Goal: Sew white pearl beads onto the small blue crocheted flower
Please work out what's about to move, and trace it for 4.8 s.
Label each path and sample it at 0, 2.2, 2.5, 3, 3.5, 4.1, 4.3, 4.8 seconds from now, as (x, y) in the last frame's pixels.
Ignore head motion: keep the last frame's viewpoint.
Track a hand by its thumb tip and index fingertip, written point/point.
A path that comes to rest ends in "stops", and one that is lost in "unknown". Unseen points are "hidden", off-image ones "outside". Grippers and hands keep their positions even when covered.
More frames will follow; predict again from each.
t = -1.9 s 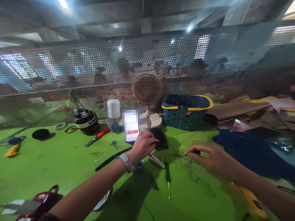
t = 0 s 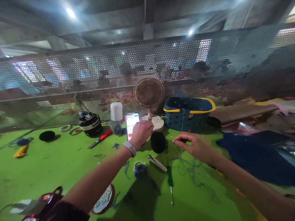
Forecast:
sewing needle with thread: (172, 141) (166, 107) (169, 117) (165, 106) (148, 66) (137, 84) (121, 92) (119, 89)
left hand: (152, 127)/(153, 129) (162, 105)/(165, 106) (168, 113)/(171, 118) (169, 109)/(171, 113) (150, 70)/(153, 80) (139, 86)/(141, 92) (122, 91)/(124, 96) (121, 90)/(123, 96)
right hand: (173, 141)/(173, 145) (238, 109)/(217, 104) (198, 111)/(191, 86) (168, 130)/(165, 107) (169, 134)/(169, 134) (160, 191)/(148, 185) (162, 165)/(159, 167) (146, 159)/(147, 155)

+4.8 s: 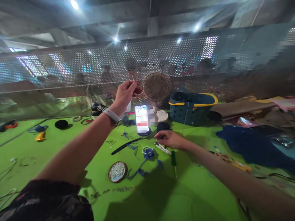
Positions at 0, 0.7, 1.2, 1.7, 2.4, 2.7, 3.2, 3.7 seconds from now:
sewing needle with thread: (136, 80) (130, 73) (122, 72) (108, 73) (100, 72) (99, 76) (99, 91) (94, 90)
left hand: (136, 81)/(138, 86) (132, 73)/(134, 79) (124, 72)/(125, 77) (108, 74)/(110, 77) (99, 72)/(100, 73) (99, 77)/(100, 77) (100, 92)/(100, 92) (96, 92)/(96, 92)
right hand: (155, 142)/(155, 140) (156, 149)/(152, 143) (146, 143)/(150, 147) (165, 136)/(168, 141) (168, 135)/(169, 136) (170, 137)/(171, 136) (175, 134)/(178, 136) (175, 137)/(177, 138)

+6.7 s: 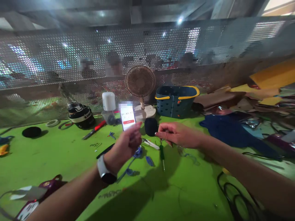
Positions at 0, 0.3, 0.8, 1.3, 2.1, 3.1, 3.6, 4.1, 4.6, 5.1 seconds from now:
white thread snips: (151, 144) (151, 144) (151, 144) (151, 144) (152, 144) (152, 136) (151, 134) (168, 160) hidden hidden
sewing needle with thread: (140, 125) (159, 140) (149, 135) (154, 138) (130, 107) (125, 110) (125, 117) (126, 125) (125, 129) (124, 144)
left hand: (140, 123)/(137, 123) (159, 139)/(161, 143) (150, 135)/(155, 135) (156, 139)/(152, 150) (134, 107)/(127, 118) (127, 112)/(122, 123) (126, 118)/(121, 131) (126, 127)/(120, 141) (128, 130)/(120, 145) (127, 142)/(119, 158)
right hand: (154, 136)/(162, 139) (159, 136)/(164, 139) (160, 135)/(165, 138) (161, 136)/(167, 138) (156, 150)/(154, 147) (149, 129)/(148, 140) (147, 128)/(149, 139) (162, 152)/(159, 151) (141, 151)/(129, 152) (134, 171)/(138, 170)

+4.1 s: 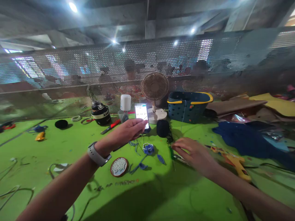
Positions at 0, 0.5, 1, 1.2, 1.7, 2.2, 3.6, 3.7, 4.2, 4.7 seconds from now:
sewing needle with thread: (147, 120) (146, 123) (144, 136) (150, 149) (159, 159) (162, 158) (156, 160) (156, 160) (154, 157) (144, 148)
left hand: (147, 122)/(141, 133) (149, 124)/(142, 136) (146, 135)/(139, 147) (152, 148)/(148, 161) (162, 160)/(156, 170) (163, 158)/(158, 168) (157, 158)/(151, 167) (158, 159)/(152, 168) (156, 157)/(151, 165) (147, 149)/(142, 156)
right hand: (175, 150)/(172, 150) (158, 144)/(148, 143) (155, 156)/(155, 159) (164, 147)/(160, 144) (175, 147)/(172, 145) (168, 150)/(164, 146) (165, 164)/(170, 165) (165, 163)/(170, 164) (163, 164)/(169, 152) (167, 158)/(169, 148)

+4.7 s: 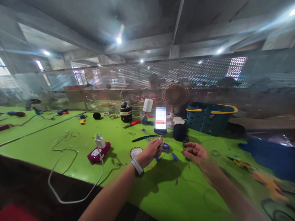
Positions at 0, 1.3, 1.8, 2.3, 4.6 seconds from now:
sewing needle with thread: (162, 138) hidden hidden (169, 144) hidden

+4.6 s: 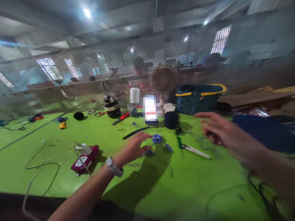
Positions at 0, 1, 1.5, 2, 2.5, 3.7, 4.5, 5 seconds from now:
small blue crocheted flower: (157, 139) (157, 137) (155, 131) (159, 136) (143, 120) (159, 135) (157, 142) (161, 136)
sewing needle with thread: hidden (162, 133) (162, 131) (163, 134) (161, 135) hidden hidden (167, 128)
left hand: (150, 146)/(153, 141) (155, 142)/(159, 140) (153, 130)/(157, 130) (156, 133)/(160, 133) (140, 122)/(139, 118) (154, 134)/(155, 134) (154, 136)/(152, 127) (157, 138)/(158, 133)

